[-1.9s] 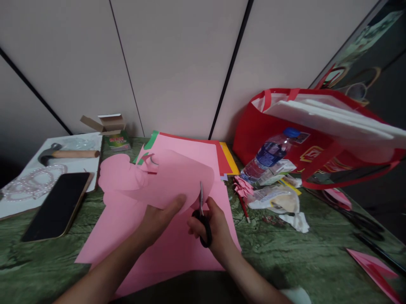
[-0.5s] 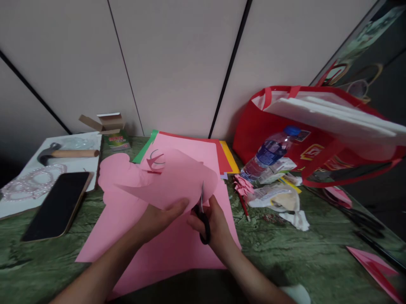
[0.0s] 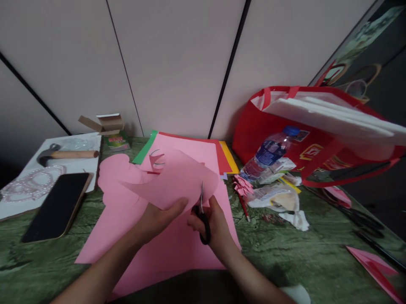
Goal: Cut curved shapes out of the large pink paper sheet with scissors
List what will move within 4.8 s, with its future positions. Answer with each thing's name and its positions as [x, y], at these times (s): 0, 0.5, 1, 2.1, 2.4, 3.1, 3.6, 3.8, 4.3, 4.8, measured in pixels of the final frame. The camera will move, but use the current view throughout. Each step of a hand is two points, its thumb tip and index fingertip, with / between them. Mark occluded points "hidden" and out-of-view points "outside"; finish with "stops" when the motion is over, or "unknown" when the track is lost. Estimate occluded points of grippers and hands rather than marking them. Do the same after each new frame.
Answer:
pink paper sheet with curved cut edges: [176, 180] [176, 178] [178, 178] [179, 177] [180, 176] [185, 180] stops
left hand: [185, 198]/[188, 184] [183, 196]/[182, 185] [181, 195]/[180, 184] [179, 192]/[180, 186] [179, 191]/[179, 191] [189, 198]/[187, 190] [191, 198]/[193, 191] [191, 199]/[192, 189] [191, 198]/[191, 189] [189, 197]/[189, 191]
right hand: [184, 218]/[196, 197] [185, 217]/[198, 199] [186, 215]/[198, 201] [188, 215]/[198, 198] [188, 216]/[198, 199] [184, 220]/[191, 208] [184, 220]/[192, 209] [184, 219]/[193, 204] [184, 218]/[194, 210] [184, 217]/[195, 216]

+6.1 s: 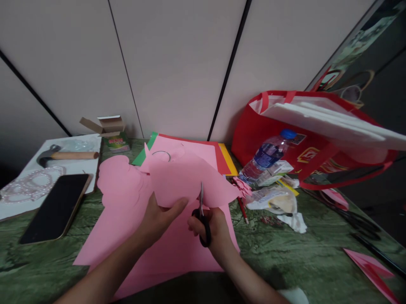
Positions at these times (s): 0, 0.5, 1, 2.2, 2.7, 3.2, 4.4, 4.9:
left hand: [185, 197]/[184, 191] [183, 195]/[182, 186] [186, 195]/[189, 193] [188, 202]/[191, 198] [189, 201]/[192, 199] [191, 200]/[192, 211] [187, 200]/[186, 204] [186, 200]/[184, 204]
right hand: [185, 217]/[195, 225] [185, 217]/[194, 228] [183, 224]/[189, 205] [184, 222]/[192, 216] stops

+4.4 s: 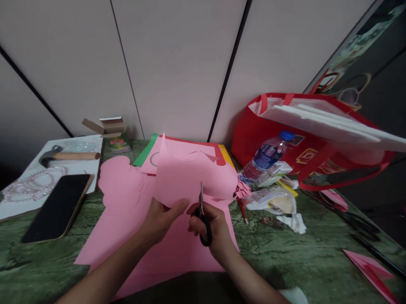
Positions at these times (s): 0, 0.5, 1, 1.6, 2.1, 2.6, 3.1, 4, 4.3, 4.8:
left hand: [187, 200]/[186, 203] [186, 200]/[184, 204] [185, 197]/[182, 202] [186, 200]/[187, 198] [187, 201]/[187, 208] [189, 201]/[190, 212] [190, 200]/[190, 213] [188, 200]/[189, 210] [186, 199]/[184, 206] [183, 198]/[179, 206]

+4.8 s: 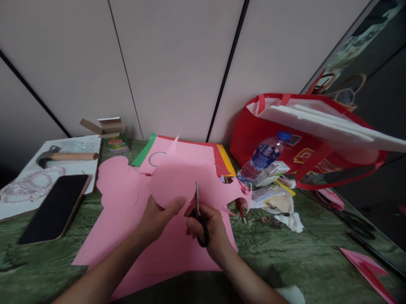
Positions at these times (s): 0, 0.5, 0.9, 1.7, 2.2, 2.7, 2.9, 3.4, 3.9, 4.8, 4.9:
left hand: [181, 198]/[178, 206] [186, 200]/[186, 197] [187, 200]/[183, 188] [187, 201]/[184, 190] [187, 201]/[186, 193] [186, 202]/[185, 199] [186, 201]/[186, 201] [184, 201]/[183, 202] [183, 199]/[183, 199] [181, 198]/[179, 201] [181, 198]/[178, 201]
right hand: [185, 220]/[187, 218] [181, 223]/[189, 218] [180, 225]/[191, 218] [179, 228]/[189, 218] [181, 225]/[191, 220] [181, 221]/[190, 219] [182, 220]/[188, 217] stops

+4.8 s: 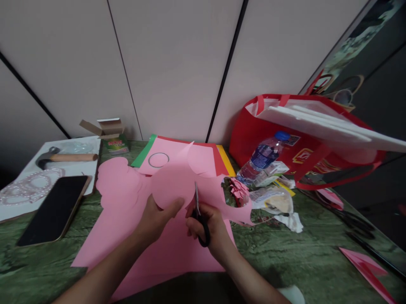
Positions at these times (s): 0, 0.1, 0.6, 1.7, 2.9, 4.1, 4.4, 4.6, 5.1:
left hand: [181, 199]/[178, 202] [181, 199]/[178, 202] [184, 197]/[183, 210] [189, 204]/[190, 200] [187, 202]/[188, 213] [183, 197]/[179, 207] [188, 201]/[189, 199] [189, 202]/[190, 199] [188, 202]/[190, 195]

